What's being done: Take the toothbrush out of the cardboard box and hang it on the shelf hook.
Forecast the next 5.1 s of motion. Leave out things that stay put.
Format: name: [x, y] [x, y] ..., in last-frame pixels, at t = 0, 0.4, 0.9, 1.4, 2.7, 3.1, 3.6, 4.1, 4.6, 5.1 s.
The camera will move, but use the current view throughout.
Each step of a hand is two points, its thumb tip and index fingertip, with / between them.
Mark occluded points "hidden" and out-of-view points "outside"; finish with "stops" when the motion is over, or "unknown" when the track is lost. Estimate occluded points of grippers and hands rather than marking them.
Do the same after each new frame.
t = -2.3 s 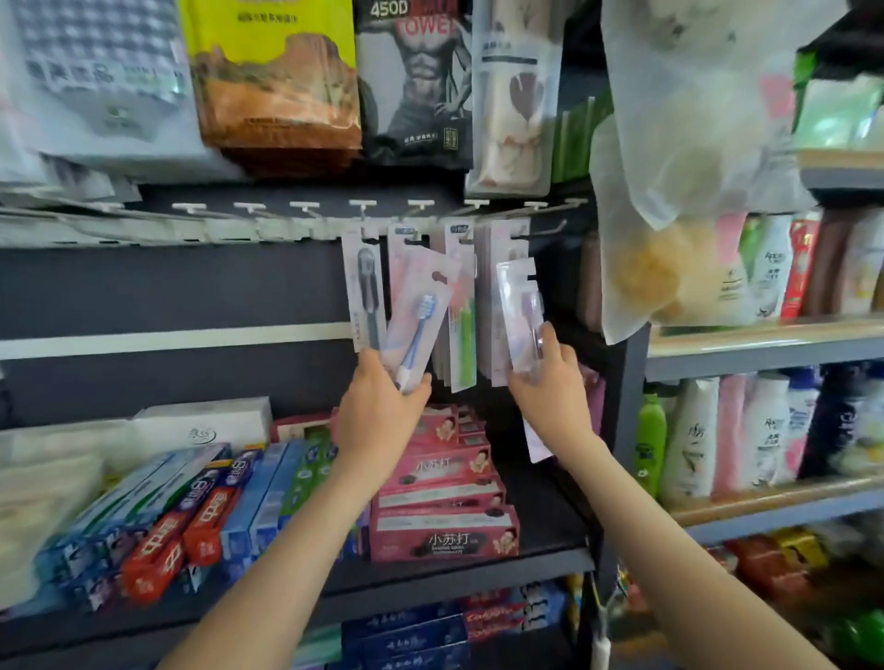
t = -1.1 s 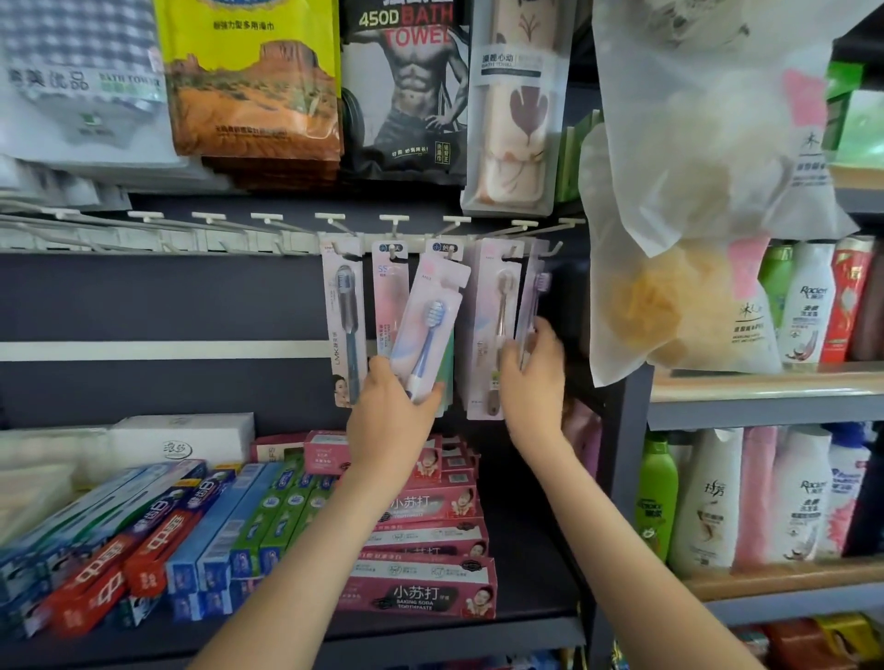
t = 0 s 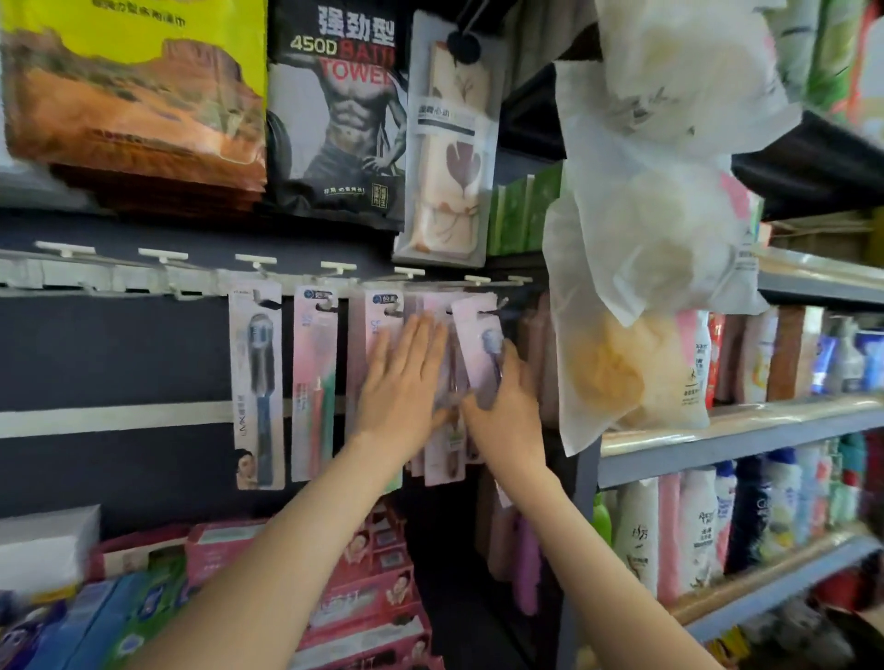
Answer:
blue toothbrush in pale pack: [483, 366] [497, 364] [492, 369] [489, 383] [490, 375] [481, 372] hidden hidden hidden hidden
left hand: [460, 398]/[435, 316] [447, 374]/[434, 297] [448, 383]/[430, 294] [449, 384]/[433, 293] [461, 381]/[440, 295] [436, 415]/[421, 334] outside unknown
right hand: [464, 388]/[503, 335] [472, 379]/[514, 334] [466, 384]/[512, 333] [473, 394]/[504, 336] [472, 371]/[506, 325] [467, 409]/[505, 370] outside outside outside outside

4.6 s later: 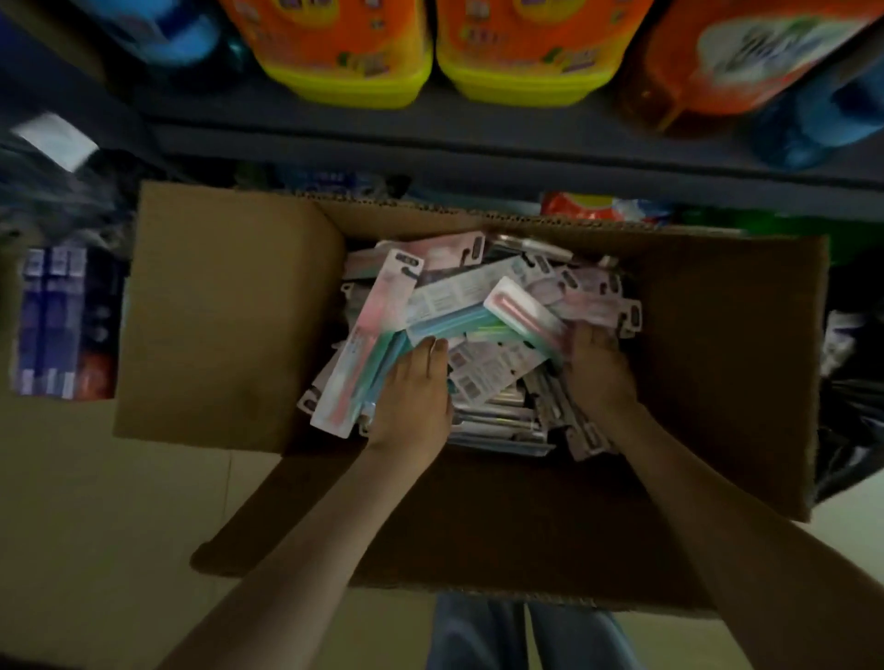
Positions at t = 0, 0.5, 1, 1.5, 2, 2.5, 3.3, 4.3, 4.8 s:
pink toothbrush in pink-teal pack: [536, 323] [456, 377] [435, 321] [424, 314] [432, 324] [389, 324] [396, 329] [412, 336] [416, 273]
gray toothbrush in white pack: hidden hidden [480, 372] [480, 372] [491, 379] [492, 397] [512, 382] [543, 349] [775, 208]
left hand: [451, 381]/[441, 322] [435, 411]/[451, 351] [422, 379]/[391, 348] [420, 376]/[381, 351] [422, 386]/[384, 356] [400, 389]/[354, 365] [397, 394]/[352, 366] [409, 400]/[365, 367] [474, 547]/[314, 434]
right hand: [570, 365]/[580, 329] [515, 423]/[501, 370] [511, 388]/[499, 331] [528, 391]/[479, 340] [512, 389]/[474, 344] [474, 368]/[467, 339] [522, 408]/[484, 350] [500, 352]/[570, 339] [671, 517]/outside

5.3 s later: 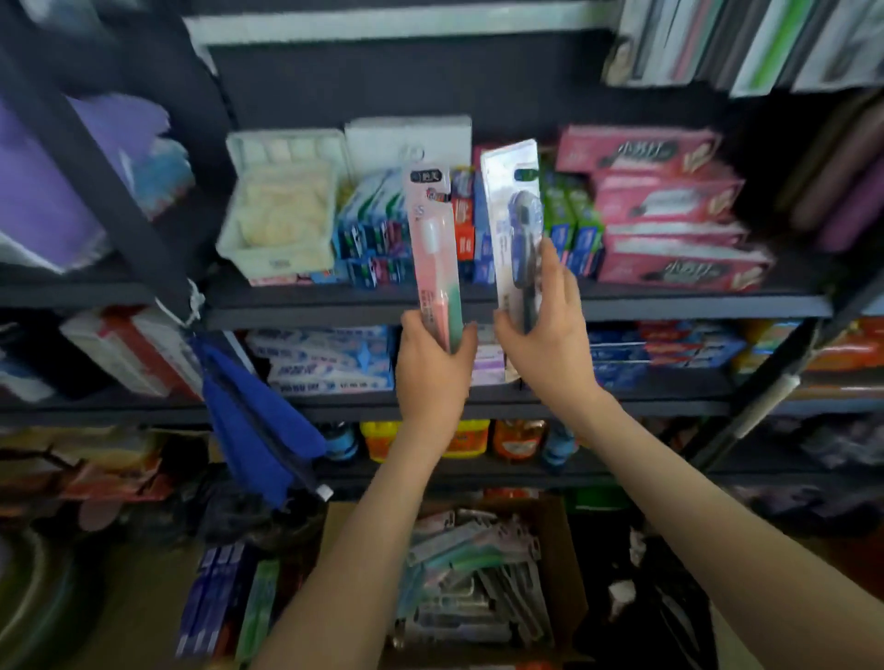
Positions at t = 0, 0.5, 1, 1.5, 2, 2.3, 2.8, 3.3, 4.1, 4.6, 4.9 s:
pink toothbrush in pink-teal pack: [435, 263] outside outside outside outside outside outside outside outside outside outside
gray toothbrush in white pack: [517, 249] outside outside outside outside outside outside outside stops
left hand: [473, 324]/[439, 324] [548, 101]/[498, 84] [581, 20]/outside outside [556, 23]/outside [562, 26]/outside [566, 27]/outside [665, 45]/outside outside [672, 27]/outside [594, 170]/[596, 70]
right hand: [498, 310]/[548, 240] [627, 72]/outside [710, 4]/outside outside outside outside outside outside outside outside [626, 141]/[647, 84]

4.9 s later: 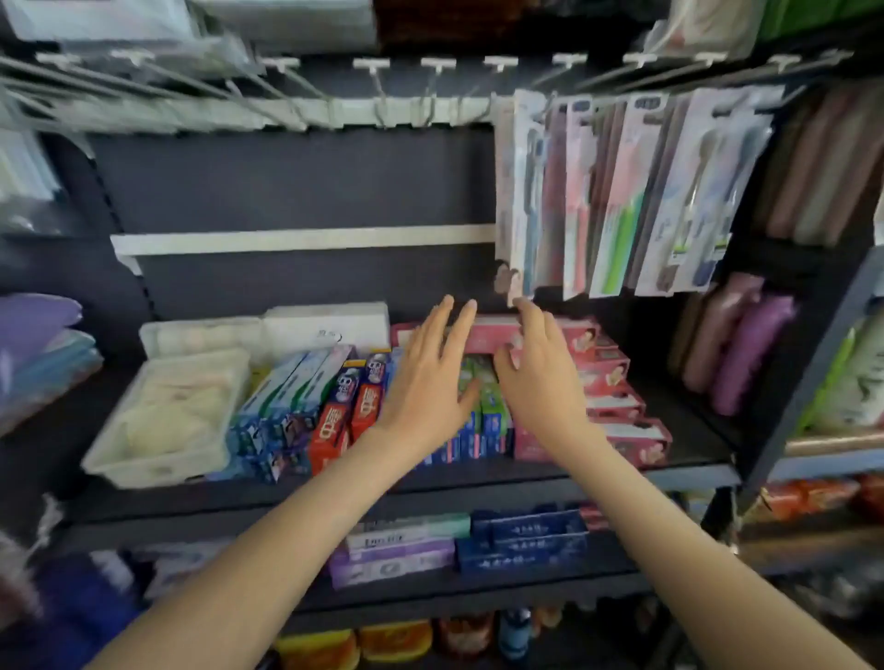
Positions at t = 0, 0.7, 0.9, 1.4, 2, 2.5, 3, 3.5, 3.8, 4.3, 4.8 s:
left hand: [479, 375]/[466, 296] outside outside outside outside outside outside outside outside outside outside
right hand: [505, 349]/[516, 302] outside outside outside outside outside outside outside outside outside outside

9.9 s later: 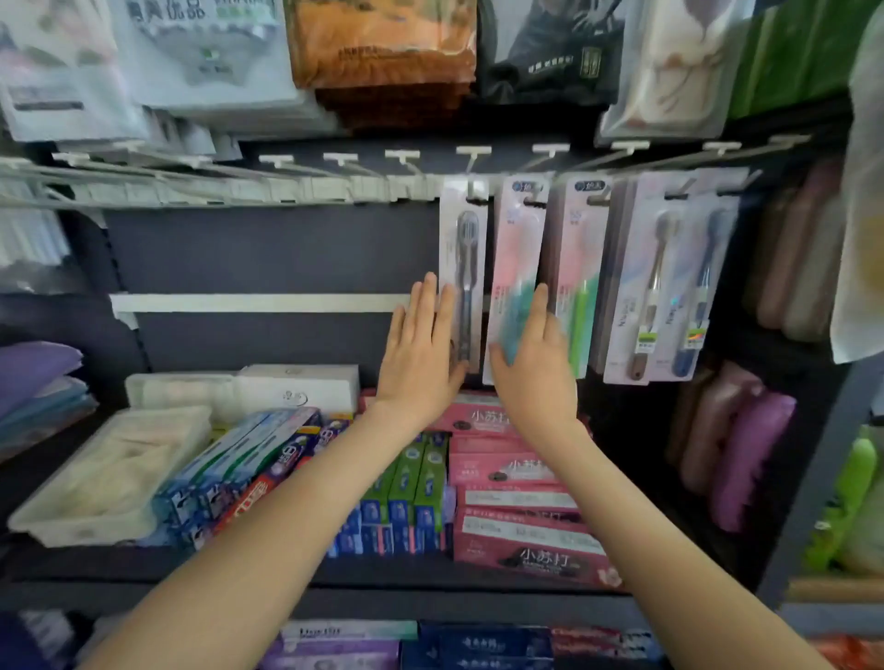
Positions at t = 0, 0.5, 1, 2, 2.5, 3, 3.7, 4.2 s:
left hand: [463, 359]/[443, 281] outside outside outside outside outside outside outside
right hand: [493, 338]/[546, 281] outside outside outside outside outside outside outside

